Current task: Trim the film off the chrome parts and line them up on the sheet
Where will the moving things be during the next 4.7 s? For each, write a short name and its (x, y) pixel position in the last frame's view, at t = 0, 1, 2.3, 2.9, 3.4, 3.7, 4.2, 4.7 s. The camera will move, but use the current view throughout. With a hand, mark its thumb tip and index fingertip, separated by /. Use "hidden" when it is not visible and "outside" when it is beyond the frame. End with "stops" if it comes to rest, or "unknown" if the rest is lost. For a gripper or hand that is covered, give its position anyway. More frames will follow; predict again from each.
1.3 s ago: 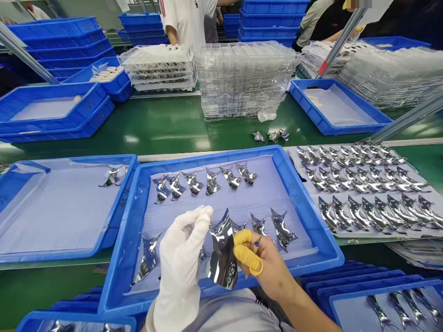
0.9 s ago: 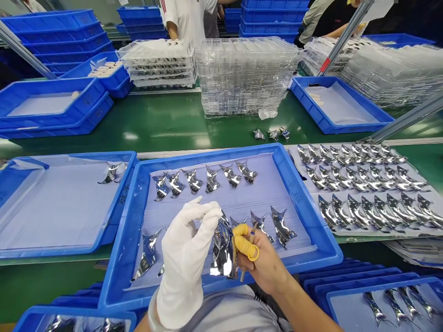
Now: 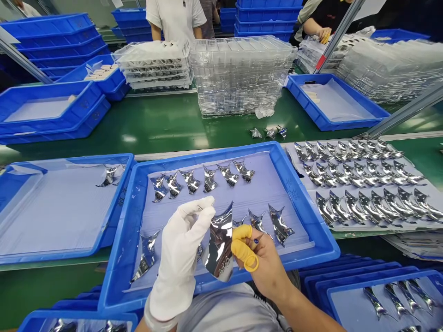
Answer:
curved chrome part: (220, 243) (225, 249) (218, 234) (257, 174) (260, 165) (263, 168) stops
curved chrome part: (146, 255) (146, 255) (146, 255) (146, 255) (146, 255) (162, 252) (196, 244) (219, 236)
thin trimming tool with blue end: (255, 243) (254, 248) (254, 255) hidden hidden hidden (230, 250) (254, 242)
left hand: (209, 205)/(204, 199) (212, 212)/(214, 210) (200, 211)/(205, 208) (190, 205)/(189, 202) unknown
right hand: (223, 247)/(235, 252) (225, 241)/(238, 256) (229, 243)/(232, 261) (260, 186)/(258, 191) (262, 181)/(258, 183) (251, 213)/(249, 221) (209, 241)/(208, 251) (218, 248)/(235, 254)

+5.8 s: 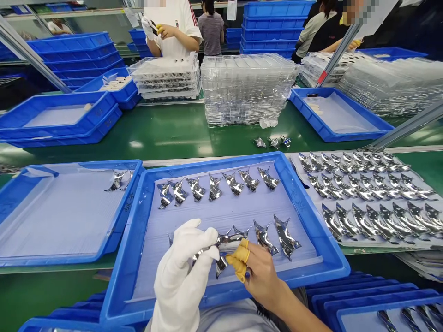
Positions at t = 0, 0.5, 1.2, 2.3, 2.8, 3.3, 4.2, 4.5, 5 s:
curved chrome part: (221, 243) (219, 252) (220, 254) (220, 258) (221, 260) (225, 257) (233, 247) (229, 251) (219, 260)
thin trimming tool with blue end: (247, 275) (252, 267) (257, 262) (261, 258) (258, 251) (264, 258) (263, 276) (252, 288) hidden
left hand: (209, 247)/(209, 237) (206, 231)/(203, 226) (209, 220)/(205, 219) (209, 220)/(205, 217) (217, 259)/(217, 225) (222, 231)/(215, 223) (220, 238)/(214, 229) (220, 238)/(214, 222) (213, 244)/(218, 233)
right hand: (234, 253)/(224, 263) (229, 257)/(238, 276) (225, 263)/(233, 273) (226, 266)/(232, 262) (224, 243)/(235, 254) (230, 261)/(238, 264) (236, 266)/(238, 278) (232, 267)/(227, 261) (246, 257)/(230, 271)

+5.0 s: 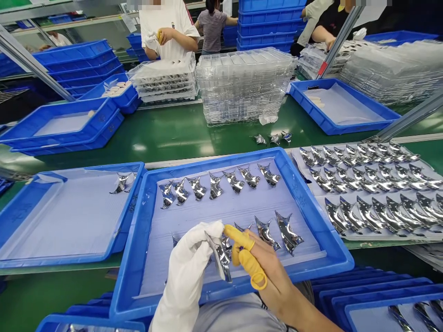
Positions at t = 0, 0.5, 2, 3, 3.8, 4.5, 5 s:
curved chrome part: (217, 255) (217, 260) (221, 259) (219, 245) (219, 254) (224, 254) (227, 244)
thin trimming tool with blue end: hidden hidden hidden hidden (249, 262) (247, 258) (258, 259)
left hand: (210, 239)/(216, 229) (212, 244)/(215, 232) (216, 244)/(217, 228) (202, 224)/(207, 224) (214, 212)/(208, 212) (225, 252)/(224, 226) (208, 226)/(209, 227)
right hand: (243, 251)/(228, 265) (233, 258)/(230, 282) (238, 256)/(212, 249) (237, 260)/(230, 277) (232, 252)/(236, 254) (224, 238)/(234, 255) (234, 255)/(244, 267)

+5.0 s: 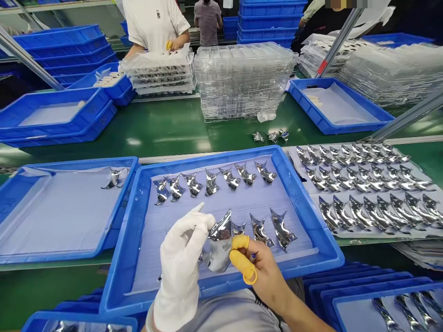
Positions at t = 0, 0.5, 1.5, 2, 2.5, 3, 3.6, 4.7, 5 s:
curved chrome part: (220, 243) (216, 243) (144, 250) (144, 247) (143, 243) stops
curved chrome part: (168, 254) (168, 254) (168, 254) (169, 252) (210, 254) (210, 231) (220, 244) (207, 258) (207, 261)
thin trimming tool with blue end: (252, 256) (252, 268) (247, 235) (245, 240) (243, 254) (249, 274) (245, 277) hidden hidden
left hand: (201, 224)/(203, 224) (199, 219)/(203, 218) (156, 219)/(152, 228) (175, 230)/(170, 239) (205, 232)/(205, 223) (213, 233)/(199, 212) (201, 244)/(204, 231) (191, 238)/(202, 235) (196, 236)/(206, 237)
right hand: (228, 253)/(238, 265) (226, 254)/(230, 272) (231, 232)/(225, 241) (227, 236)/(221, 243) (212, 251)/(221, 254) (231, 252)/(218, 257) (235, 249)/(220, 250) (232, 256)/(210, 238) (221, 257)/(200, 253)

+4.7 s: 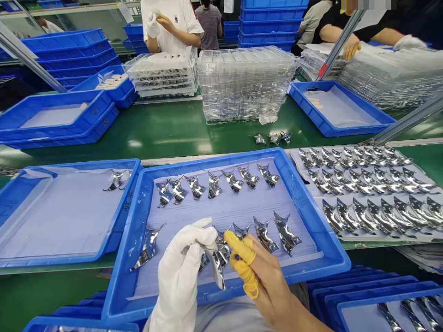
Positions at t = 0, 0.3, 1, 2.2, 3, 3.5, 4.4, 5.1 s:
curved chrome part: (216, 264) (217, 267) (218, 263) (221, 242) (226, 241) (228, 246) (229, 253) (229, 255)
thin trimming tool with blue end: hidden hidden hidden (243, 278) (253, 279) (259, 257) (261, 249) (265, 251)
left hand: (199, 242)/(209, 240) (203, 240)/(214, 242) (208, 235)/(216, 237) (207, 224)/(207, 220) (210, 229)/(204, 218) (216, 243)/(216, 235) (215, 216)/(209, 215) (216, 211)/(209, 210)
right hand: (240, 261)/(218, 243) (229, 263)/(209, 259) (236, 261)/(214, 258) (234, 259)/(222, 254) (244, 259)/(230, 258) (237, 249)/(239, 267) (241, 247)/(235, 255) (236, 255)/(238, 256)

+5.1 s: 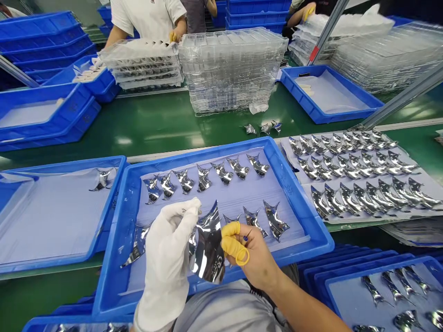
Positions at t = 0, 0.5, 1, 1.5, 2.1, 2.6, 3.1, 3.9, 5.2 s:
curved chrome part: (209, 245) (218, 256) (217, 250) (210, 243) (199, 247) (156, 243) (154, 240) (150, 232) (150, 232)
curved chrome part: hidden hidden hidden hidden hidden (183, 245) (184, 246) (206, 232) (204, 238)
thin trimming tool with blue end: (245, 239) (251, 244) (248, 251) (245, 257) (234, 247) (234, 234) (235, 229) (245, 250) (241, 261)
right hand: (214, 245)/(220, 246) (219, 234)/(230, 251) (221, 245)/(231, 257) (224, 249)/(232, 269) (214, 245)/(221, 260) (218, 227)/(213, 232) (222, 221)/(216, 230) (213, 241)/(221, 259) (221, 248)/(210, 262)

